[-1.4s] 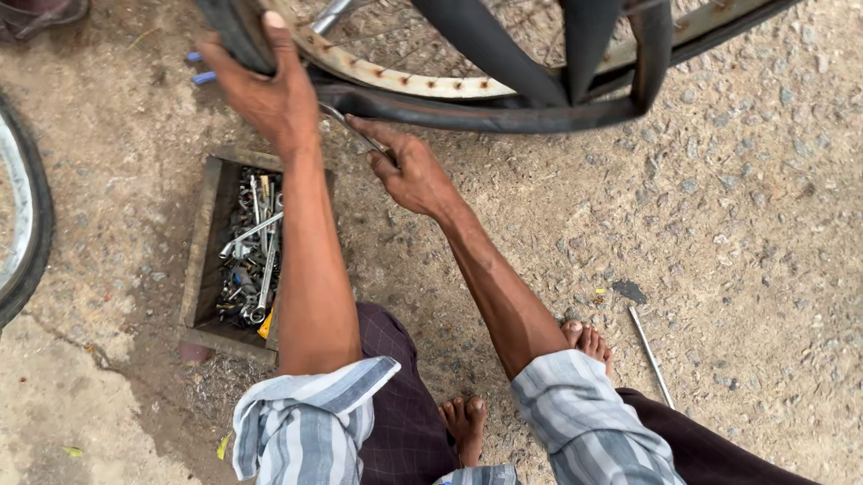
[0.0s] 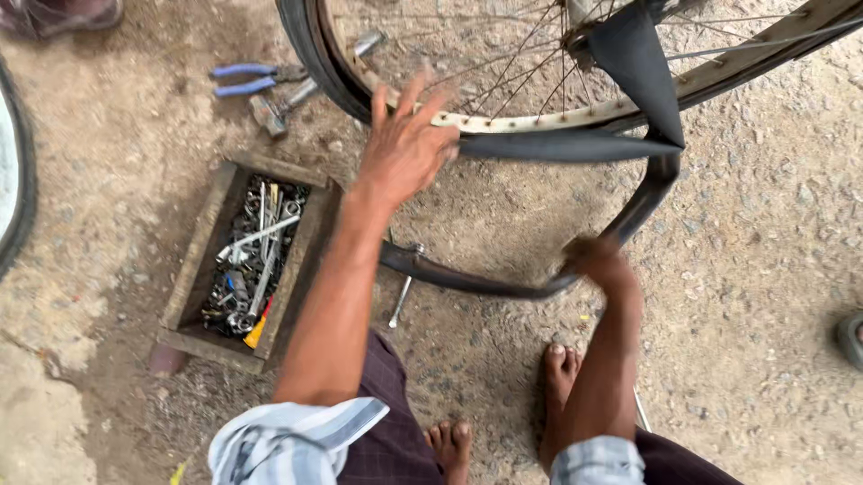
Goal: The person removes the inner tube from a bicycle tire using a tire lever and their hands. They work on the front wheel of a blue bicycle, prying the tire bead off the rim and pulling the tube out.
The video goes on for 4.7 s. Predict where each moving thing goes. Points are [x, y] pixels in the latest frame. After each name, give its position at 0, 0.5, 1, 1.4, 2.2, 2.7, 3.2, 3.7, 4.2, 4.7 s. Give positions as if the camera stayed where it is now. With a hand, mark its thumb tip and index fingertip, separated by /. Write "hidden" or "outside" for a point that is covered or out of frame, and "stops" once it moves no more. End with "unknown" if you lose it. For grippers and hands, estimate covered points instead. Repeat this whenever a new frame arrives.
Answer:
black rubber inner tube: [593, 256] [533, 240] [540, 238] [502, 245] [530, 245] [518, 246] [519, 241] [480, 245] [506, 214] [458, 256]
left hand: [445, 145]/[450, 144] [39, 126]/[74, 137] unknown
right hand: [573, 249]/[571, 256] [666, 38]/[664, 52] [634, 58]/[629, 49] [389, 236]/[404, 225] [382, 224]/[379, 228] [404, 311]/[405, 286] [413, 231]/[417, 225] [413, 279]/[411, 280] [442, 200]/[450, 210] [471, 231]/[460, 209]

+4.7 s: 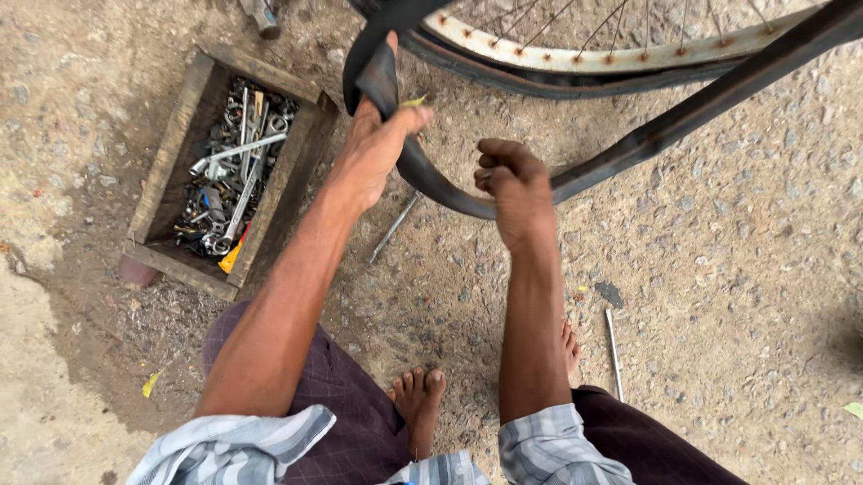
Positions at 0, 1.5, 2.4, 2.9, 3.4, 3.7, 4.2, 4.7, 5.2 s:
black rubber inner tube: [465, 202] [445, 198] [437, 186] [442, 186] [434, 190] [437, 203] [425, 209] [427, 211] [428, 218]
small metal valve part: [483, 174] [451, 145] [445, 168] [473, 153] [443, 153] hidden hidden hidden hidden
left hand: [426, 122]/[404, 81] [428, 160]/[416, 103] [429, 178]/[437, 117] [426, 163]/[424, 124] [428, 162]/[424, 116] [433, 175]/[435, 112] [437, 176]/[437, 93] [431, 178]/[426, 151] [433, 183]/[425, 156]
right hand: [486, 176]/[477, 147] [464, 145]/[464, 137] [450, 161]/[451, 175] [482, 152]/[477, 147] [455, 159]/[458, 151] [460, 136]/[451, 165] [443, 169]/[455, 132] [456, 152]/[449, 137] [451, 159]/[456, 134]

